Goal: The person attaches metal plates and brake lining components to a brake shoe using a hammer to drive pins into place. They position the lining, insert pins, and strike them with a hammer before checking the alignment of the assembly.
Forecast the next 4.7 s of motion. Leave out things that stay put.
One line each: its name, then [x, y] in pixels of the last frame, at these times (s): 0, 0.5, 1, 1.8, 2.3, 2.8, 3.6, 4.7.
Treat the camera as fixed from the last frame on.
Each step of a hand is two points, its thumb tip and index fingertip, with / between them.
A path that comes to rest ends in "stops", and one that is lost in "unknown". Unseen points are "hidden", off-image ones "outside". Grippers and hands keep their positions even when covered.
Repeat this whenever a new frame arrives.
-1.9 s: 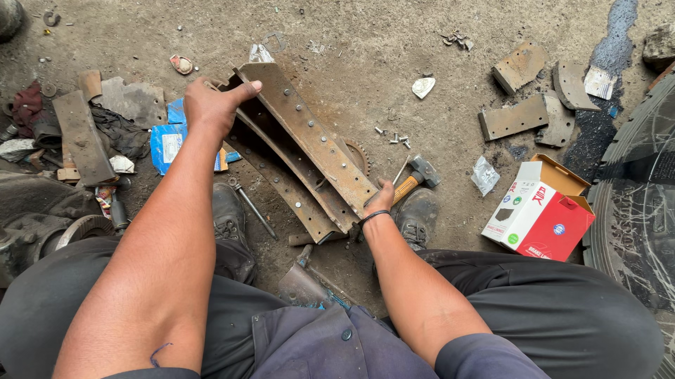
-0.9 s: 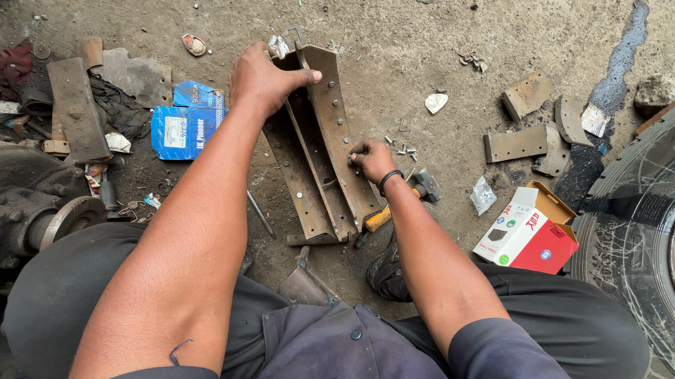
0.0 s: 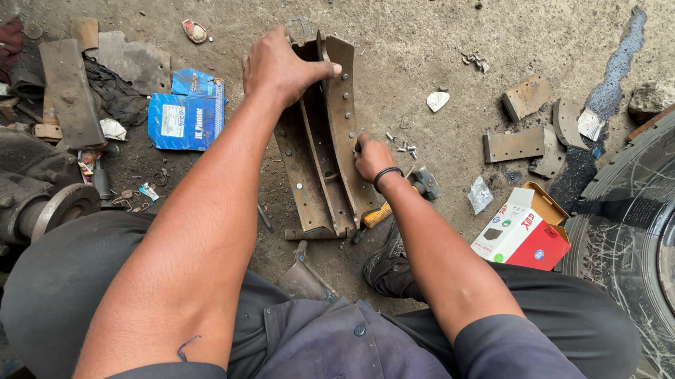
curved rusty brake shoe: [323, 140] [324, 138] [323, 133] [325, 138] [323, 136] [324, 135] [344, 129] [341, 130]
left hand: [334, 74]/[287, 41] [340, 76]/[294, 48] [336, 74]/[292, 47] [339, 79]/[292, 37] [341, 75]/[297, 40] [345, 76]/[300, 28] [380, 81]/[350, 18] [379, 86]/[346, 24]
right hand: [357, 154]/[361, 148] [349, 151]/[359, 147] [349, 145]/[364, 154] [350, 148]/[364, 151] [347, 148]/[362, 151] [348, 148]/[362, 151] [376, 181]/[376, 180] [356, 183]/[369, 185]

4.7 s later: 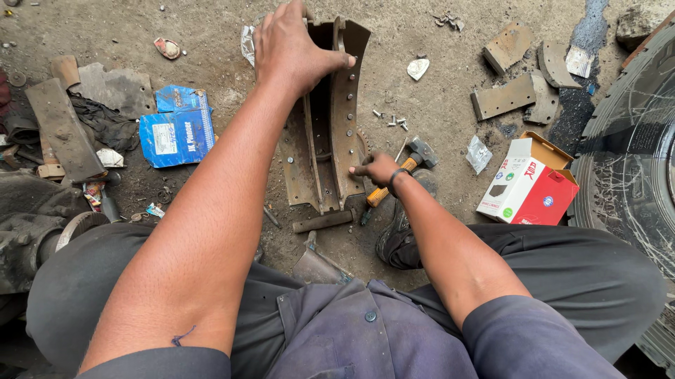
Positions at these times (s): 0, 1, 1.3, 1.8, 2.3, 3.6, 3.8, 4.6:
left hand: [348, 64]/[303, 8] [344, 74]/[301, 18] [340, 75]/[297, 21] [335, 74]/[291, 23] [342, 74]/[292, 23] [351, 76]/[296, 30] stops
right hand: [349, 170]/[363, 170] [345, 173]/[363, 183] [346, 170]/[363, 179] [346, 173]/[364, 180] [352, 173]/[370, 167] [353, 161]/[365, 172] [354, 162]/[365, 169] [368, 116]/[370, 132]

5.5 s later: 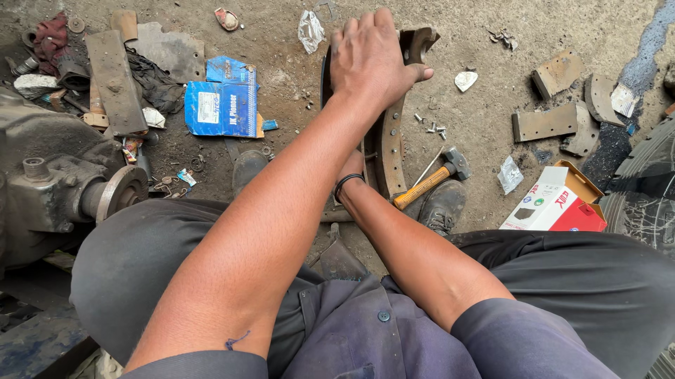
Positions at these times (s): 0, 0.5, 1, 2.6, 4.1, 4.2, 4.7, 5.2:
left hand: [429, 74]/[380, 21] [428, 74]/[381, 22] [429, 74]/[382, 19] [438, 81]/[405, 16] stops
right hand: [333, 146]/[325, 151] [336, 140]/[327, 145] [320, 143]/[319, 149] [315, 168]/[312, 155] [308, 156]/[304, 143] [308, 156]/[303, 144] [314, 162]/[311, 150] [308, 169]/[311, 158]

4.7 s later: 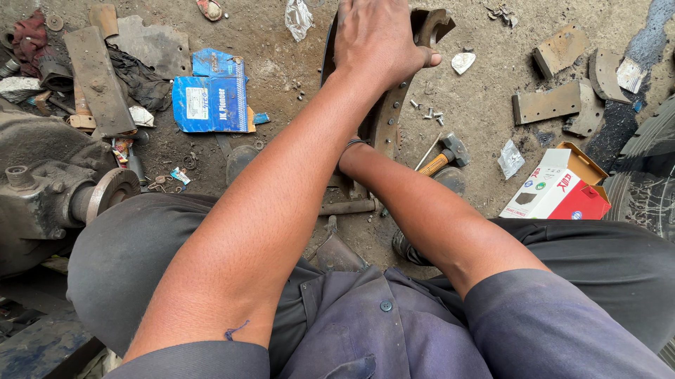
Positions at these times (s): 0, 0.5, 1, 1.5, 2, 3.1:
curved rusty brake shoe: [378, 107] [374, 110] [377, 108] [375, 109] [376, 111] [369, 135]
left hand: [435, 59]/outside [433, 59]/outside [429, 60]/outside [429, 58]/outside [431, 62]/outside [366, 52]/[299, 38]
right hand: [311, 152]/[307, 139] [305, 159]/[307, 148] [313, 154]/[313, 144] [333, 165]/[328, 160] [324, 160]/[317, 150] [399, 182]/[396, 196]

